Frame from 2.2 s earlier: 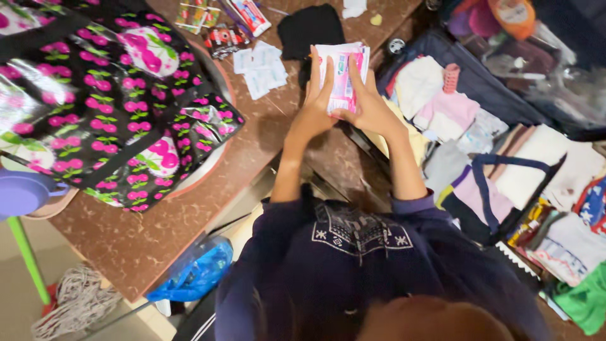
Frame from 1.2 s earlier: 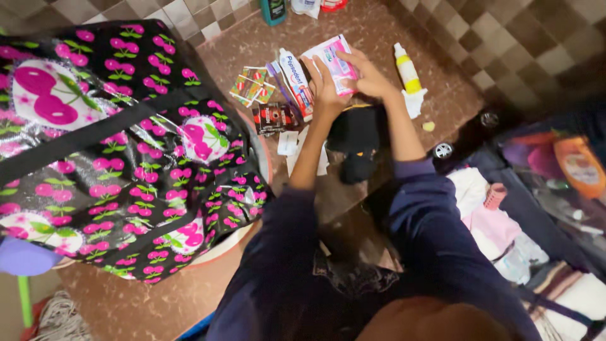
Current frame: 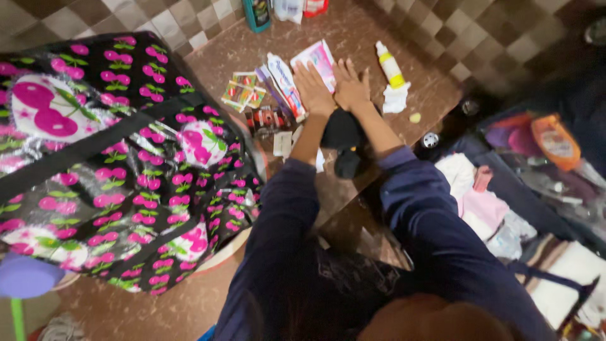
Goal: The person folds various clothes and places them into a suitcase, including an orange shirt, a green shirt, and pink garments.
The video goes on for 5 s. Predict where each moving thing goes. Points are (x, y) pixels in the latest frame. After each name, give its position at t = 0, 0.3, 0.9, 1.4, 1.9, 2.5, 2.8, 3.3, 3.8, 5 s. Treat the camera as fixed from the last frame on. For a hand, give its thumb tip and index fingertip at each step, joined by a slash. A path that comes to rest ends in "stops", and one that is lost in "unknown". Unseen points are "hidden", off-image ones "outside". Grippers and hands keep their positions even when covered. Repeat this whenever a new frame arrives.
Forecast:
pink plastic hair roller: (482, 179) (482, 179) (482, 179) (494, 184) (506, 189) (510, 193) (509, 192) (508, 193) (499, 193) (467, 205)
left hand: (321, 81)/(306, 60) (335, 96)/(313, 77) (404, 142)/(391, 119) (504, 205)/(505, 181) (529, 217)/(539, 191) (536, 206)/(546, 199) (514, 204)/(536, 196) (540, 205)/(534, 201) (521, 214)/(520, 208) (490, 216)/(485, 215)
right hand: (337, 88)/(335, 64) (335, 98)/(337, 74) (407, 142)/(427, 120) (508, 207)/(532, 194) (531, 222)/(546, 213) (540, 218)/(553, 219) (542, 218)/(556, 218) (537, 215)/(542, 218) (542, 228)/(546, 226) (497, 239)/(505, 233)

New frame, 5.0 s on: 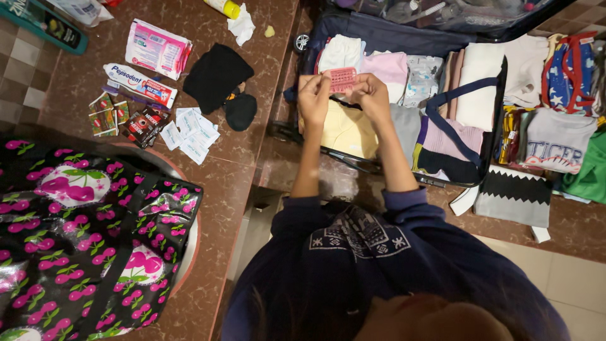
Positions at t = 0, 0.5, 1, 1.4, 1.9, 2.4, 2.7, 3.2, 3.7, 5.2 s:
pink plastic hair roller: (341, 81) (334, 82) (322, 85) (323, 84) (312, 82) (257, 87) (209, 88) (181, 97) (164, 92) (172, 82)
left hand: (328, 75)/(328, 77) (317, 74)/(318, 78) (304, 77)/(313, 82) (308, 81)/(303, 82) (300, 86)/(299, 76) (235, 94)/(235, 86) (192, 108)/(180, 100) (183, 115)/(164, 110) (180, 113)/(156, 109) (318, 52)/(322, 58)
right hand: (350, 91)/(353, 81) (337, 96)/(344, 87) (332, 99)/(333, 97) (331, 88)/(341, 66) (316, 86)/(317, 71) (250, 93)/(247, 78) (203, 88)/(200, 74) (160, 87)/(162, 77) (158, 84)/(155, 68) (342, 86)/(339, 72)

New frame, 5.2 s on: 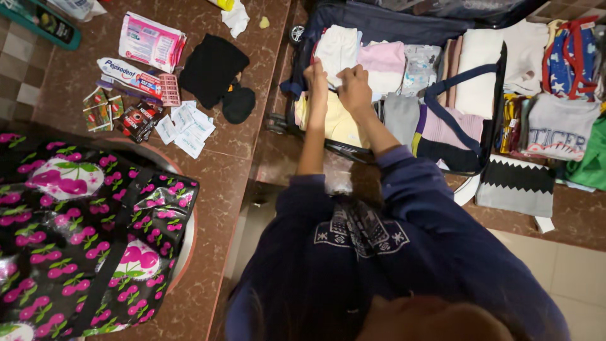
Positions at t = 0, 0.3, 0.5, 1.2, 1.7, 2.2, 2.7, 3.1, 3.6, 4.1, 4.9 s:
cream white folded garment: (337, 54) (338, 50) (339, 50) (338, 53) (366, 57) (365, 64) (367, 82) (388, 76) (438, 83) (538, 114) outside
left hand: (317, 53)/(321, 59) (320, 53)/(328, 73) (325, 54)/(333, 74) (345, 70)/(337, 61) (361, 86)/(365, 80) (351, 65)/(348, 61) (364, 68)/(369, 63) (375, 77)/(359, 66) (426, 80)/(431, 68) (553, 104)/(548, 84) outside
right hand: (342, 87)/(339, 73) (345, 72)/(348, 67) (349, 69)/(351, 66) (353, 63)/(344, 62) (382, 59)/(367, 57) (372, 60)/(368, 52) (380, 60)/(375, 57) (399, 64)/(400, 57) (452, 100)/(475, 78) (558, 138)/(567, 127) outside

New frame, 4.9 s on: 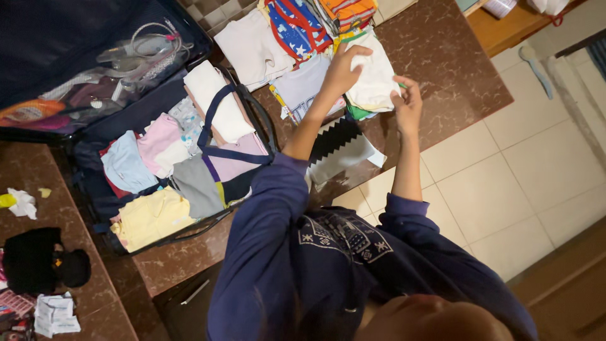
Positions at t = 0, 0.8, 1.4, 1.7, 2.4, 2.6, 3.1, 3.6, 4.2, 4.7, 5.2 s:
cream white folded garment: (371, 73) (373, 65) (375, 64) (373, 58) (380, 47) stops
light blue folded garment: (127, 163) (127, 163) (127, 163) (127, 163) (127, 163) (127, 163) (127, 163) (127, 163) (127, 163) (148, 144) (150, 144)
left hand: (359, 65)/(368, 52) (370, 79)/(375, 46) (371, 76)/(373, 41) (369, 75)/(372, 39) (370, 62)/(376, 35) (369, 62)/(375, 34) (368, 65)/(371, 35) (356, 68)/(348, 37) (219, 119)/(197, 106) (145, 173)/(131, 169) (141, 170)/(122, 175)
right hand: (392, 94)/(397, 78) (382, 92)/(388, 74) (365, 95)/(378, 69) (385, 76)/(397, 60) (359, 96)/(380, 59) (362, 96)/(376, 60) (368, 94)/(376, 59) (360, 84)/(378, 60) (236, 127)/(229, 109) (162, 171)/(150, 164) (168, 175)/(151, 166)

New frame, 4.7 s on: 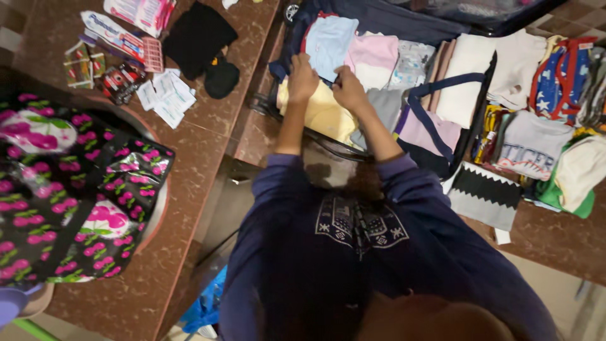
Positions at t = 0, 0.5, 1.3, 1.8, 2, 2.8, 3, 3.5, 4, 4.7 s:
light blue folded garment: (329, 45) (326, 44) (345, 62) (396, 75) (438, 87) (573, 168) (598, 183) outside outside outside
left hand: (315, 69)/(310, 55) (313, 62)/(297, 51) (335, 71)/(329, 56) (379, 64)/(381, 61) (417, 75)/(420, 73) (557, 180)/(597, 151) (578, 195)/outside (591, 185)/outside outside (595, 184)/outside
right hand: (338, 83)/(336, 69) (331, 89)/(330, 69) (350, 70)/(358, 60) (437, 69)/(428, 55) (466, 91)/(464, 68) (571, 191)/(601, 168) (597, 206)/outside outside (587, 188)/outside (583, 195)/outside

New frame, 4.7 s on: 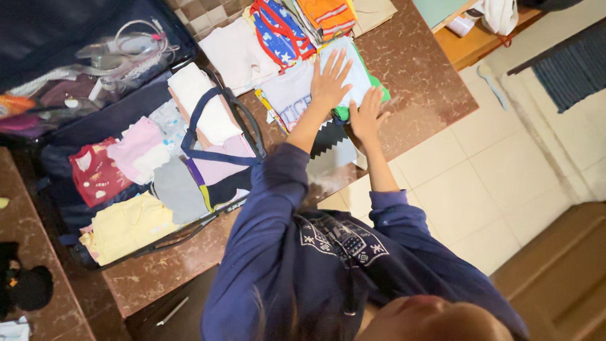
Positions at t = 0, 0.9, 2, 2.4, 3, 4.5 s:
pink garment with white trim: (138, 150) (138, 150) (150, 128) (149, 129) (144, 129) (226, 151)
left hand: (351, 87)/(350, 60) (303, 106)/(291, 78) (146, 158)/(126, 158) (144, 152)/(130, 158) (90, 163)/(73, 168) (201, 136)/(194, 135)
right hand: (351, 102)/(373, 88) (307, 107)/(320, 84) (156, 158)/(140, 138) (155, 156)/(140, 140) (156, 101)/(153, 89) (205, 137)/(198, 128)

